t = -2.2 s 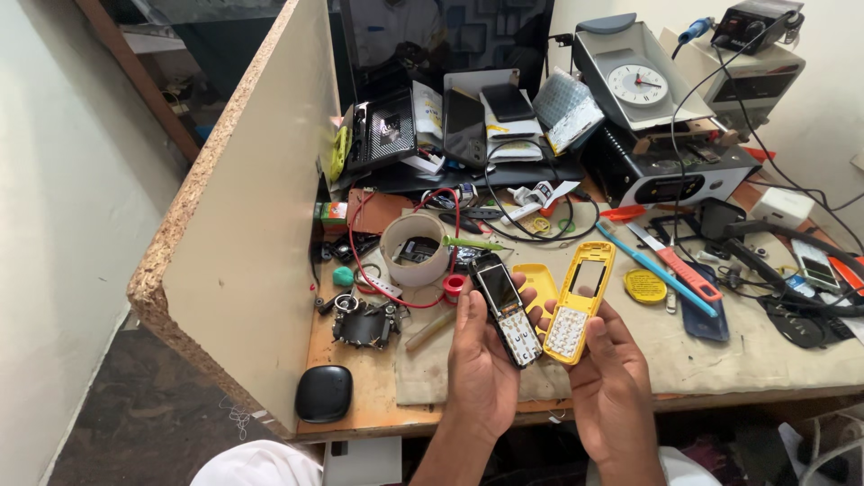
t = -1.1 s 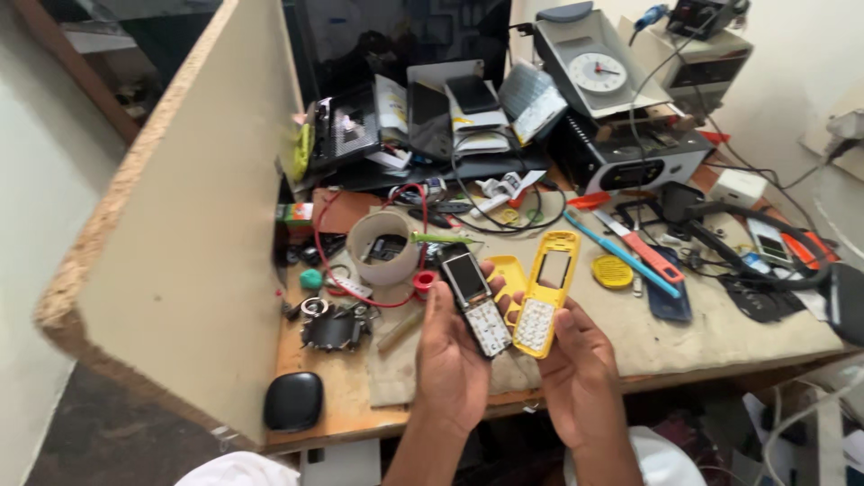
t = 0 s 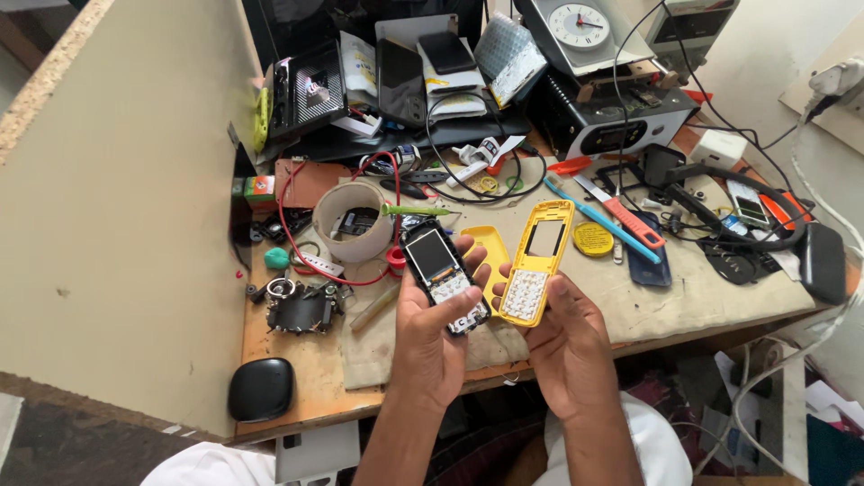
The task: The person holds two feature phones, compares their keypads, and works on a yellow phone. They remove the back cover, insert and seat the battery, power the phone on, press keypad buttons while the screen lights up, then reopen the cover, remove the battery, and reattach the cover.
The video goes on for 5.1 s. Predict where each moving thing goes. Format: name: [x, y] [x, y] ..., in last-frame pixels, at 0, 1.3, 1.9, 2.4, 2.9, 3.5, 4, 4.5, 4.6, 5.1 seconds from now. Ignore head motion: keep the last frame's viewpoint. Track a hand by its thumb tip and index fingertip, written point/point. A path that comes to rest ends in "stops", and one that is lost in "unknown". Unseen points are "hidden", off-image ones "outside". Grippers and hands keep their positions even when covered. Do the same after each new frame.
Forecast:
black feature phone body: [444, 277] [443, 273] [449, 292] [459, 289] [456, 283] [445, 286] [454, 289] [461, 276] [455, 274] [448, 265]
yellow phone front casing with keypad: [536, 263] [550, 246] [554, 252] [554, 252] [554, 252] [552, 253] [557, 244] [583, 245] [579, 248] [588, 245]
left hand: [473, 294]/[453, 243] [447, 282]/[445, 242] [431, 275]/[459, 267] [490, 293]/[478, 275] [486, 285]/[480, 266] [471, 289]/[460, 269] [473, 287]/[467, 266] [414, 257]/[459, 234] [406, 259]/[449, 228] [413, 265]/[426, 221]
right hand: [563, 277]/[524, 265] [577, 242]/[568, 231] [485, 333]/[482, 354] [494, 334]/[487, 348] [489, 334]/[489, 354] [558, 282]/[590, 261] [561, 266]/[576, 254] [562, 276]/[559, 245] [568, 271]/[553, 246] [590, 277]/[568, 233]

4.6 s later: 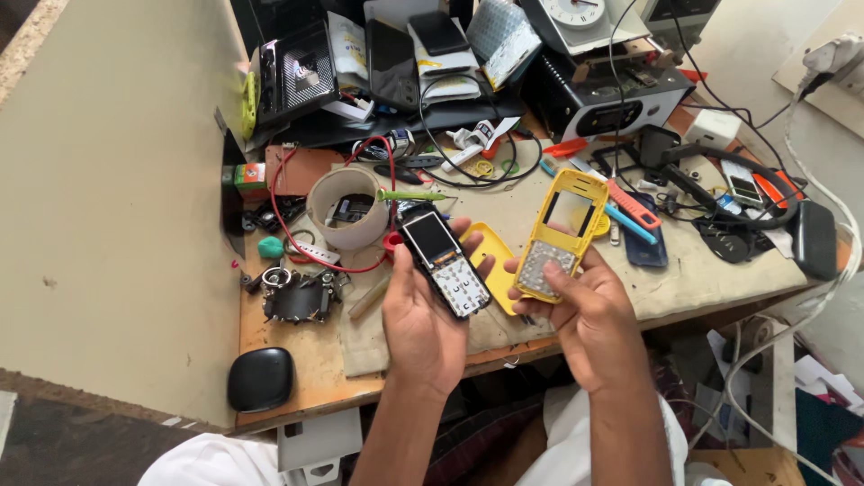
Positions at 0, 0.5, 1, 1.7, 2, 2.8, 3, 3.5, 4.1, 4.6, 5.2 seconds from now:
black feature phone body: [443, 262] [433, 254] [441, 250] [471, 247] [475, 233] [473, 276] [466, 282] [438, 285] [432, 270] [443, 272] [446, 274]
yellow phone front casing with keypad: [562, 236] [567, 235] [552, 243] [513, 245] [496, 238] [478, 273] [471, 279] [497, 260] [490, 280] [494, 278] [496, 276]
left hand: [394, 248]/[436, 217] [398, 255]/[412, 210] [413, 256]/[416, 209] [469, 254]/[452, 203] [478, 256]/[467, 208] [499, 279]/[488, 242] [488, 280]/[474, 239] [461, 266]/[443, 233] [450, 240]/[449, 233] [478, 274]/[457, 232] [483, 278]/[463, 238]
right hand: [554, 258]/[541, 233] [573, 265]/[555, 220] [537, 284]/[538, 230] [492, 304]/[503, 247] [487, 306]/[494, 249] [477, 319]/[499, 281] [466, 323]/[493, 277] [521, 280]/[496, 265] [521, 294]/[493, 286] [523, 292]/[494, 284] [526, 295]/[500, 280]

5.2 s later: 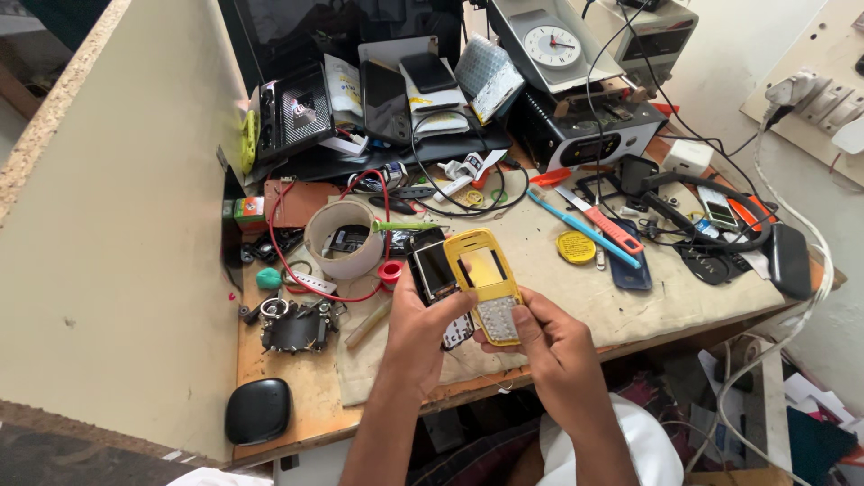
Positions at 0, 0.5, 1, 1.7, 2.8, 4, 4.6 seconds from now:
black feature phone body: [439, 288] [481, 386] [506, 457] [499, 478] [473, 367] [458, 284] [483, 288]
yellow phone front casing with keypad: [487, 288] [614, 420] [590, 425] [604, 407] [532, 361] [463, 283] [505, 280]
left hand: [474, 291]/[454, 252] [503, 373]/[498, 354] [523, 471]/[523, 450] [510, 482]/[520, 451] [428, 335]/[475, 299] [423, 253]/[469, 234] [487, 242]/[487, 231]
right hand: [517, 305]/[491, 292] [641, 452]/[607, 430] [650, 469]/[616, 427] [668, 449]/[602, 405] [534, 416]/[542, 363] [460, 330]/[469, 292] [490, 314]/[480, 271]

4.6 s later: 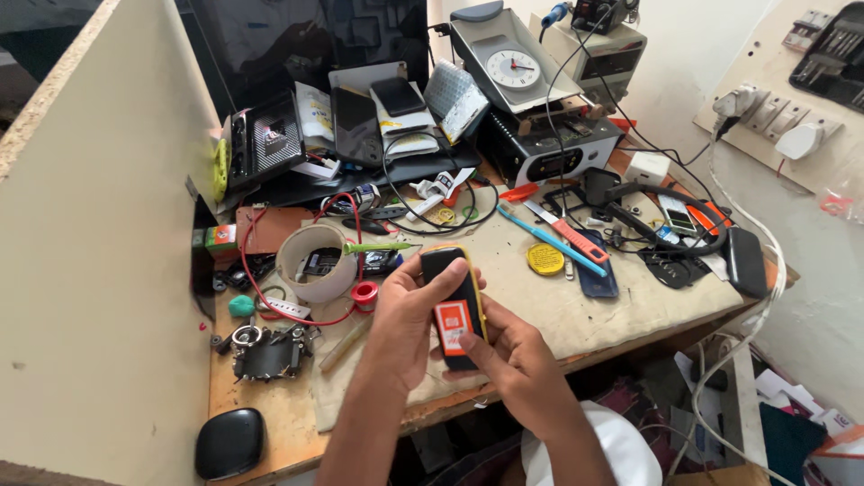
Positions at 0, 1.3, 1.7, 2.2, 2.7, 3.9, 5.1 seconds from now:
black feature phone body: [455, 309] [463, 325] [465, 324] [425, 369] [421, 372] [412, 360] [419, 351]
yellow phone front casing with keypad: [477, 300] [464, 306] [466, 303] [428, 356] [423, 355] [413, 370] [424, 359]
left hand: [455, 264]/[457, 253] [428, 316]/[443, 296] [434, 313]/[445, 301] [422, 384]/[417, 350] [414, 372]/[418, 350] [404, 393]/[400, 355] [388, 384]/[393, 358]
right hand: [463, 334]/[453, 292] [512, 316]/[500, 299] [512, 315]/[500, 303] [472, 362]/[461, 334] [466, 368]/[454, 342] [463, 362]/[447, 340] [445, 368]/[432, 334]

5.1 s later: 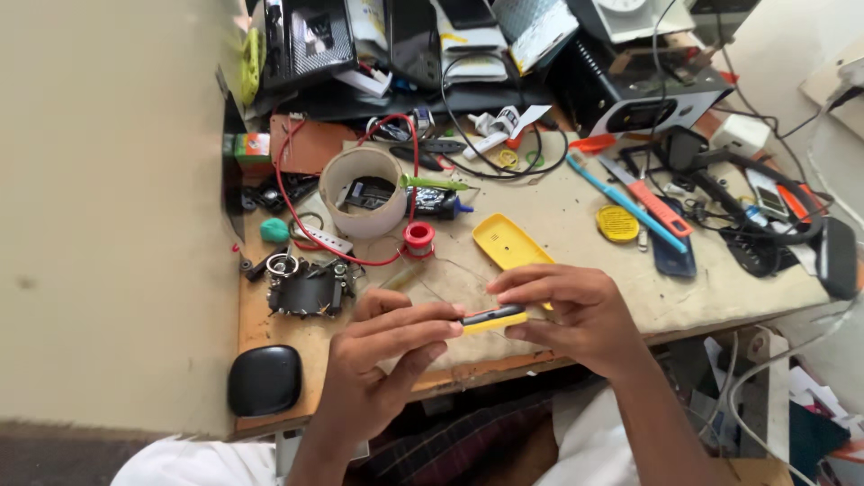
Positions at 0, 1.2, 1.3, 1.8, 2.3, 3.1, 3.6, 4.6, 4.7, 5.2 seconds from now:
black feature phone body: [483, 315] [430, 309] [435, 312] [422, 327] [441, 332] [451, 296] [446, 298] [460, 259] stops
yellow phone front casing with keypad: [489, 324] [439, 341] [442, 341] [428, 336] [448, 343] [451, 296] [446, 298] [460, 259] stops
left hand: [446, 346]/[457, 319] [440, 347]/[437, 313] [429, 341]/[430, 309] [406, 357]/[395, 327] [410, 365]/[402, 339] [451, 309]/[459, 290] [441, 303]/[443, 283] [451, 291]/[459, 242] [453, 291]/[458, 243] [450, 301]/[458, 249]
right hand: [507, 336]/[498, 297] [459, 353]/[465, 326] [456, 365]/[454, 312] [455, 331]/[431, 297] [491, 340]/[464, 310] [448, 282]/[443, 220] [477, 324]/[443, 280] [480, 284]/[454, 248] [482, 285]/[461, 241] [475, 300]/[464, 238]

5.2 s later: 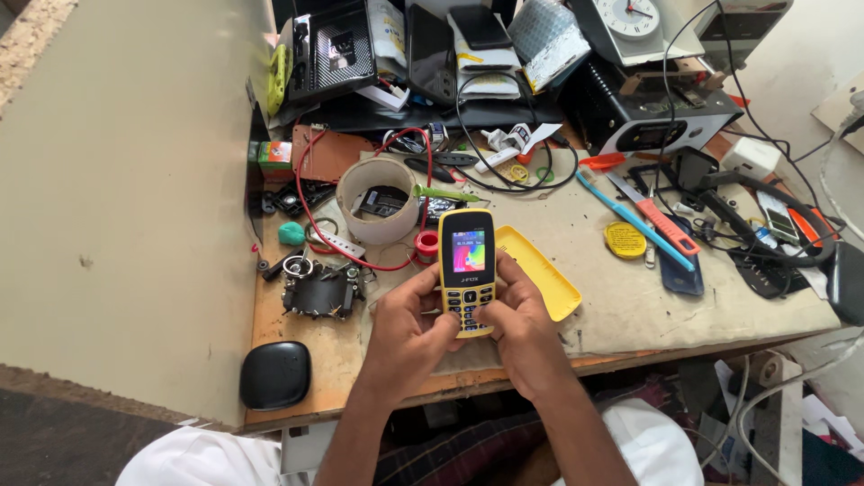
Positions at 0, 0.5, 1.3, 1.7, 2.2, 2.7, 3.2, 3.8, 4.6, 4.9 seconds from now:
left hand: [456, 312]/[466, 262] [457, 304]/[471, 263] [460, 309]/[470, 261] [457, 311]/[469, 261] [461, 306]/[468, 260] [464, 314]/[477, 270] stops
right hand: [480, 312]/[471, 252] [467, 309]/[469, 246] [480, 310]/[469, 251] [492, 307]/[471, 250] [480, 314]/[467, 258] [472, 314]/[468, 259] [476, 311]/[469, 265] [497, 307]/[469, 259] stops

